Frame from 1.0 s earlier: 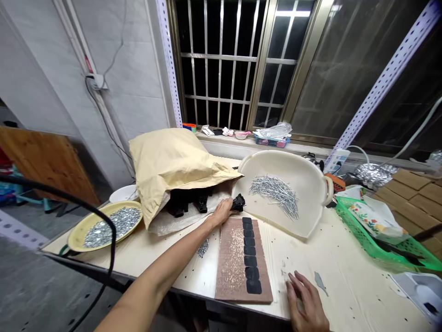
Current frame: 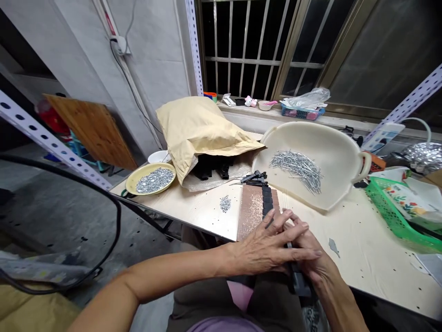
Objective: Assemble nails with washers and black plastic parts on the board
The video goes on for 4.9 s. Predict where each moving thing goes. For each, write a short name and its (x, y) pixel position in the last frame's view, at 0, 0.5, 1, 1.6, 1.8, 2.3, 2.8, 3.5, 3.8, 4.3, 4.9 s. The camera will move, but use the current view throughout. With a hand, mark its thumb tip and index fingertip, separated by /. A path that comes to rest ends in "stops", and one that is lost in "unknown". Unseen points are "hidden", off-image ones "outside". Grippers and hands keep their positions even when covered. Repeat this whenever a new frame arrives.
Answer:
black plastic part with nail: (297, 275) (297, 256) (304, 263) (281, 223) (275, 218) (298, 233) (309, 240) (300, 241) stops
left hand: (291, 269)/(313, 254) (221, 201)/(223, 201) (230, 195)/(229, 200) (243, 193)/(241, 197) (250, 199)/(248, 199) (244, 202)/(245, 200) (251, 201)/(250, 199) (264, 207)/(262, 206) (266, 210)/(264, 208) (248, 210)/(249, 208) (235, 195)/(235, 197)
right hand: (292, 223)/(289, 211) (292, 226)/(293, 220) (297, 235)/(298, 229) (272, 215)/(265, 205) (271, 207)/(264, 198) (287, 216)/(285, 212) (293, 217)/(288, 213) (276, 218)/(271, 216) (276, 220)/(271, 218) (284, 224)/(281, 219) (283, 227)/(281, 221)

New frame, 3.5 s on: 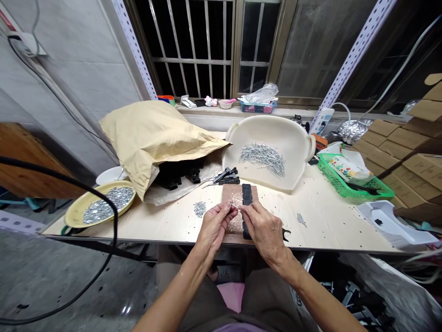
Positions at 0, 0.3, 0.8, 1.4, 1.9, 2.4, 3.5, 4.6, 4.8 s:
left hand: (232, 203)/(232, 202) (235, 206)/(234, 204) (221, 210)/(222, 208) (207, 198)/(209, 200) (211, 195)/(213, 199) (229, 205)/(229, 208) (236, 208)/(235, 209) (239, 213)/(237, 213) (238, 212)/(235, 212)
right hand: (246, 211)/(242, 210) (246, 212)/(243, 212) (257, 214)/(255, 210) (257, 217)/(255, 211) (257, 216)/(255, 212) (242, 211)/(238, 207) (248, 213)/(246, 214) (246, 217)/(244, 215) (245, 216)/(243, 216)

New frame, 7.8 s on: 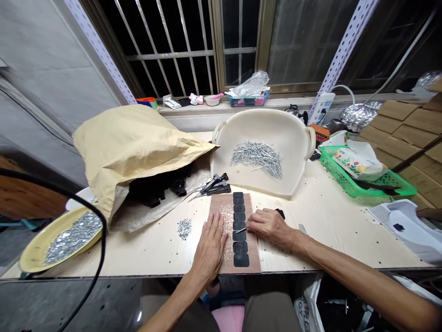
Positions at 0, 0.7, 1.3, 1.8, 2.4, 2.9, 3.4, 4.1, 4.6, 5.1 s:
black plastic part with nail: (271, 219) (271, 224) (265, 199) (269, 193) (269, 215) hidden hidden hidden hidden hidden
black plastic part with nail: hidden hidden hidden hidden hidden hidden (209, 187) (266, 278) (258, 265) (239, 261)
left hand: (227, 234)/(226, 216) (225, 234)/(226, 215) (225, 234)/(226, 216) (225, 235)/(226, 218) (225, 234)/(227, 218) (202, 200)/(202, 194) (202, 197)/(203, 193) (176, 250)/(181, 240) (178, 236)/(181, 235) (172, 234)/(174, 236)
right hand: (249, 220)/(248, 220) (250, 223)/(250, 227) (245, 197)/(246, 199) (248, 199)/(249, 201) (247, 219)/(249, 220) (343, 279)/(331, 270) unknown

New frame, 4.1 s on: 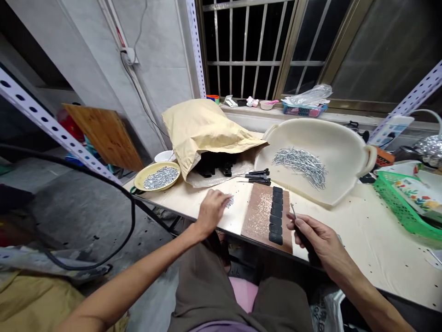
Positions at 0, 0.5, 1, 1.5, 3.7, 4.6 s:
black plastic part with nail: (306, 242) (297, 235) (282, 225) (272, 218) hidden hidden
left hand: (231, 203)/(234, 199) (225, 200)/(226, 201) (224, 195)/(224, 198) (244, 202)/(245, 203) (257, 223)/(258, 218) (260, 216)/(261, 227)
right hand: (297, 223)/(287, 217) (287, 232)/(282, 224) (271, 218)/(263, 211) (257, 210)/(252, 205) unknown

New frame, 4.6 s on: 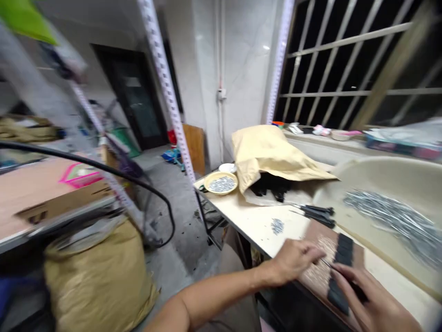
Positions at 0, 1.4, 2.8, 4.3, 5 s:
black plastic part with nail: hidden (386, 302) (390, 305) (388, 305) (393, 317)
left hand: (326, 254)/(325, 268) (332, 251)/(325, 262) (336, 255)/(325, 263) (335, 252)/(330, 265) (340, 259)/(331, 268)

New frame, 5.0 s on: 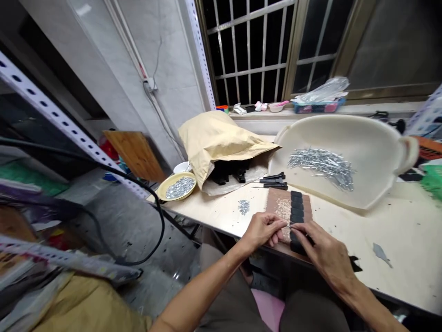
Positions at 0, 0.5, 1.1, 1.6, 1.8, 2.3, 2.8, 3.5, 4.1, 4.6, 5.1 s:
black plastic part with nail: (329, 249) (328, 243) (330, 246) (329, 246) (325, 248) (328, 243) (327, 243) (325, 244) (318, 248) (318, 245) hidden
left hand: (289, 221)/(286, 231) (284, 220)/(282, 228) (289, 221)/(283, 231) (289, 221)/(283, 232) (287, 221)/(281, 232) (284, 217)/(283, 227) (285, 217)/(280, 227) (284, 216)/(279, 229) (284, 219)/(279, 230) (282, 221)/(280, 229) (279, 220)/(279, 229)

